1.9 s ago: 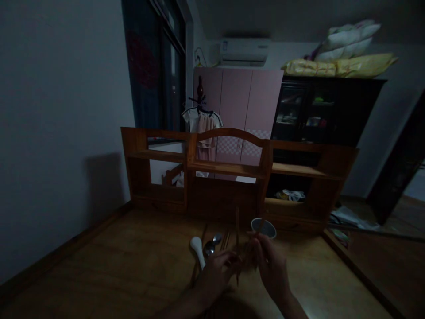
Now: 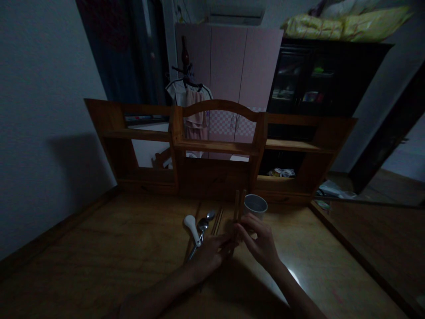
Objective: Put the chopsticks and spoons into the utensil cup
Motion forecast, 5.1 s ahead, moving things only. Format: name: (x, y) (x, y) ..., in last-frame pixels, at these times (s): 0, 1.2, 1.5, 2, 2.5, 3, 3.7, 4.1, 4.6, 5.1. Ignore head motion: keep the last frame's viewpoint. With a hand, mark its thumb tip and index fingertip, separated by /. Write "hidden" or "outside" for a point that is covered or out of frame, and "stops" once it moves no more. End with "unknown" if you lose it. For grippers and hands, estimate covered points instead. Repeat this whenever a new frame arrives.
pair of light wooden chopsticks: (216, 228) (216, 228) (212, 243) (215, 229) (216, 214) (225, 223) (231, 227) (233, 226) (235, 227) (241, 228)
left hand: (235, 244)/(243, 238) (218, 231)/(214, 228) (220, 235)/(217, 230) (223, 227)/(220, 229) (223, 217)/(223, 213) (230, 226)/(234, 221) (235, 236)/(236, 232) (236, 244)/(237, 239) (239, 247)/(239, 240) (240, 249)/(241, 246)

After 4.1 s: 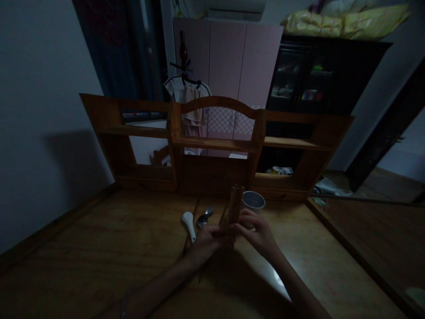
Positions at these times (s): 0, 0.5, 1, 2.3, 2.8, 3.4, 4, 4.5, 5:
pair of wooden chopsticks: (235, 218) (236, 218) (239, 220) (241, 217) (244, 213) (248, 204) (252, 201) (322, 161) (255, 223)
pair of light wooden chopsticks: (230, 218) (231, 218) (234, 219) (236, 222) (234, 224) (239, 224) (240, 229) (232, 237) (191, 231)
left hand: (234, 239)/(235, 234) (237, 242)/(237, 235) (238, 244)/(238, 240) (237, 244)/(239, 242) (237, 243)/(238, 242) (238, 249)/(239, 247) (239, 253)/(240, 252) (234, 253)/(231, 253) (194, 244)/(188, 244)
right hand: (235, 224)/(233, 229) (233, 226)/(230, 224) (236, 221)/(230, 216) (247, 193)/(241, 182) (240, 193)/(235, 194) (248, 175)/(246, 175) (255, 165)/(256, 167) (360, 117)/(349, 120) (264, 193)/(262, 193)

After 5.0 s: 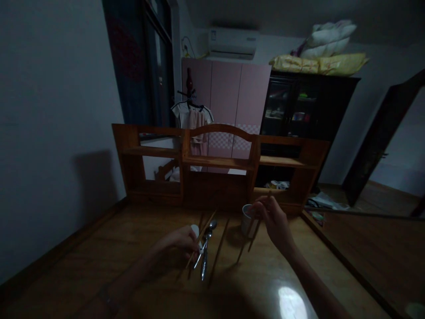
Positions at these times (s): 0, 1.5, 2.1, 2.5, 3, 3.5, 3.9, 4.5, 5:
pair of wooden chopsticks: (254, 229) (245, 235) (245, 234) (247, 225) (255, 196) (250, 206) stops
left hand: (203, 252)/(197, 253) (246, 248)/(249, 251) (250, 248)/(250, 251) (248, 245)/(248, 249) (248, 253)/(250, 258) (251, 258)/(253, 265) stops
right hand: (260, 204)/(259, 204) (248, 223)/(248, 224) (246, 222)/(248, 226) (248, 216)/(249, 221) (255, 185)/(258, 189) (250, 197)/(253, 201) (249, 197)/(254, 201) (250, 196)/(253, 202) (252, 192)/(253, 199)

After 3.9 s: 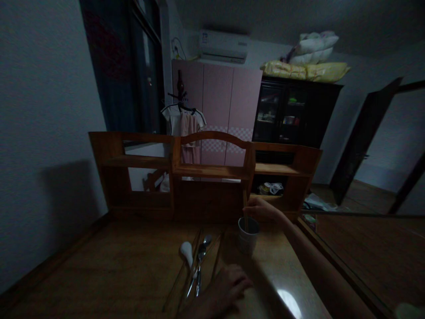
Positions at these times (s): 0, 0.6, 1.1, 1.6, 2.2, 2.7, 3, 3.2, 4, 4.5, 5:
pair of light wooden chopsticks: (193, 267) (193, 267) (193, 267) (193, 267) (193, 267) (201, 257) (205, 258) (207, 250) (213, 256) (220, 260) (219, 263)
left hand: (251, 283)/(250, 291) (250, 283)/(251, 291) (250, 281)/(252, 291) (213, 241)/(213, 243) (201, 245)/(196, 252) (200, 241)/(198, 247) (203, 240)/(202, 247) (204, 236)/(201, 245) (214, 245)/(212, 242) (218, 262)/(219, 253) (220, 264)/(219, 257)
right hand: (245, 210)/(250, 214) (246, 209)/(250, 215) (248, 205)/(250, 211) (239, 245)/(234, 236) (216, 273)/(211, 250) (212, 273)/(207, 255) (215, 268)/(211, 256) (216, 264)/(214, 258) (219, 269)/(214, 261) (222, 270)/(217, 265) (221, 274)/(216, 272)

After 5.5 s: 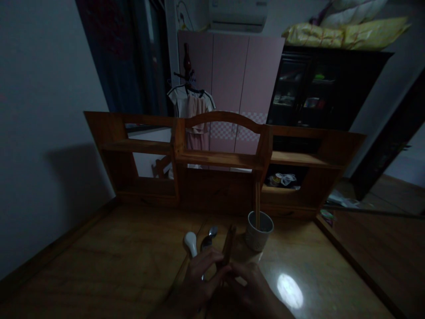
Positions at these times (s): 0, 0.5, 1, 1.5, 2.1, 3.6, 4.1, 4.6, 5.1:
pair of light wooden chopsticks: (225, 257) (226, 254) (225, 258) (227, 260) (278, 207) (271, 213) (269, 212) (271, 209) (271, 209)
left hand: (226, 268)/(225, 263) (228, 265)/(227, 261) (230, 265)/(229, 260) (228, 268)/(235, 262) (223, 260)/(234, 248) (223, 256)/(234, 245) (223, 257)/(234, 247) (224, 257)/(235, 249) (208, 241)/(210, 237)
right hand: (227, 279)/(221, 278) (225, 277)/(218, 279) (234, 265)/(232, 252) (232, 254)/(234, 259) (281, 200)/(281, 199) (267, 210)/(266, 214) (266, 208)/(266, 214) (269, 208)/(266, 210) (242, 249)/(238, 240)

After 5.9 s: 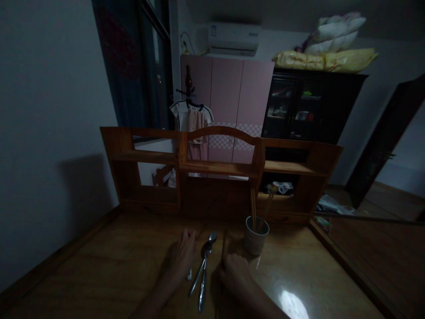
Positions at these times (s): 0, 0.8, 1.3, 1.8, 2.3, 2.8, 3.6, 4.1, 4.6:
brown wooden chopstick: (191, 248) (200, 240) (214, 249) (216, 246) (224, 249) (225, 251) stops
dark brown wooden chopstick: (221, 266) (221, 267) (234, 242) (227, 250) stops
left hand: (192, 242)/(197, 238) (205, 234)/(204, 237) (213, 235)/(216, 234) (220, 247)/(218, 248) (224, 257)/(226, 255) (223, 258)/(226, 257) (226, 260)/(227, 262) stops
right hand: (225, 266)/(224, 268) (223, 260)/(226, 264) (235, 247)/(237, 257) (230, 264)/(225, 259) (230, 264)/(225, 253) (229, 264)/(224, 248) (227, 266)/(224, 253) (227, 267)/(223, 250) (227, 268)/(223, 249)

